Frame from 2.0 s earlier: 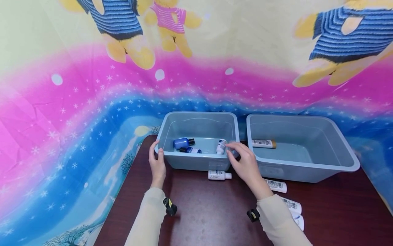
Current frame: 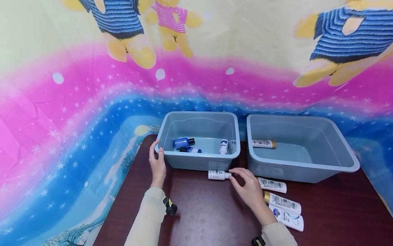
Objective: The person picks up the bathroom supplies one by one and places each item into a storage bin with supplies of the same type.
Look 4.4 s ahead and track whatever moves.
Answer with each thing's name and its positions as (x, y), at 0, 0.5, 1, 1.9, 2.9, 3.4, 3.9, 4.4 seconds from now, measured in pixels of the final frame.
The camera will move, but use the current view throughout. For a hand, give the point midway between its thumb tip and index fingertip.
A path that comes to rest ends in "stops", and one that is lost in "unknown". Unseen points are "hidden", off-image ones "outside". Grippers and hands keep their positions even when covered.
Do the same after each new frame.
right hand: (232, 174) (230, 176) (227, 174) (222, 175) (220, 177) (217, 179) stops

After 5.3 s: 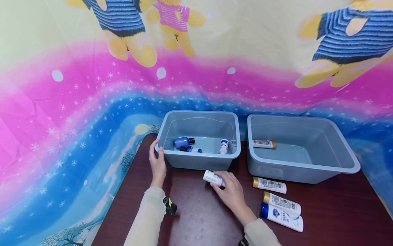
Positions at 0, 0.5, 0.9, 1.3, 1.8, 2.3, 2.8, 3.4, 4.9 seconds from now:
small white bottle with white cap: (214, 178) (211, 179) (209, 178) (210, 173) (208, 169) (209, 162) (206, 158) (206, 150) (211, 140)
right hand: (214, 179) (212, 180) (210, 179) (211, 174) (209, 170) (209, 164) (207, 159) (207, 151) (210, 140)

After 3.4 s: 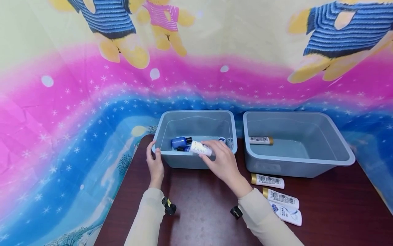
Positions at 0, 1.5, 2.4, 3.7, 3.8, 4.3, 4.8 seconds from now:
small white bottle with white cap: (201, 149) (206, 139) (207, 137) (207, 149) stops
right hand: (202, 150) (206, 139) (206, 137) (208, 138) (208, 138) (211, 141) (210, 146)

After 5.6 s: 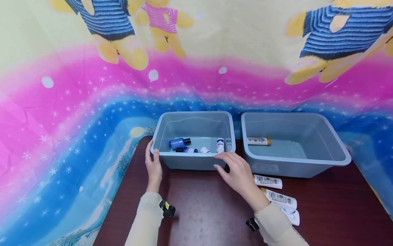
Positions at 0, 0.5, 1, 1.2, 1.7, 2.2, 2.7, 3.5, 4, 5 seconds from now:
left hand: (155, 145) (154, 146) (151, 153) (151, 159) (164, 166) (192, 174) (210, 175) (236, 171) (245, 163) (255, 149)
right hand: (217, 162) (223, 168) (234, 173) (238, 176) (253, 179) (263, 183) (274, 190) (284, 201) (281, 204) (283, 206)

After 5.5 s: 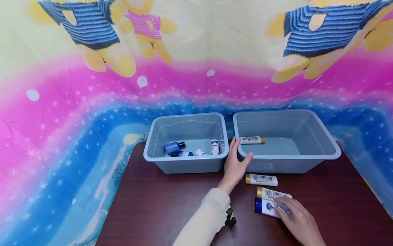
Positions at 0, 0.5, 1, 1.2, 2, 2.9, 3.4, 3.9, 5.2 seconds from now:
white body wash bottle with blue cap: (273, 209) (274, 209) (274, 210) (273, 209) (272, 210) (276, 205) (280, 202) (286, 197) (286, 176)
right hand: (277, 206) (277, 210) (275, 211) (274, 211) (274, 212) (280, 208) (286, 203) (289, 197) (295, 176)

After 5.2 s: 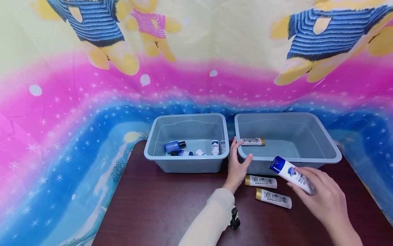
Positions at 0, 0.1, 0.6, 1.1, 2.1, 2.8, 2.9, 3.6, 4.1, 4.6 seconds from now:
white body wash bottle with blue cap: (292, 175) (292, 174) (292, 165) (291, 156) (288, 142) (287, 135) (287, 134) (286, 132) (285, 135) (284, 136)
right hand: (296, 179) (296, 177) (295, 167) (295, 160) (292, 146) (290, 138) (290, 137) (288, 134) (288, 137) (286, 138)

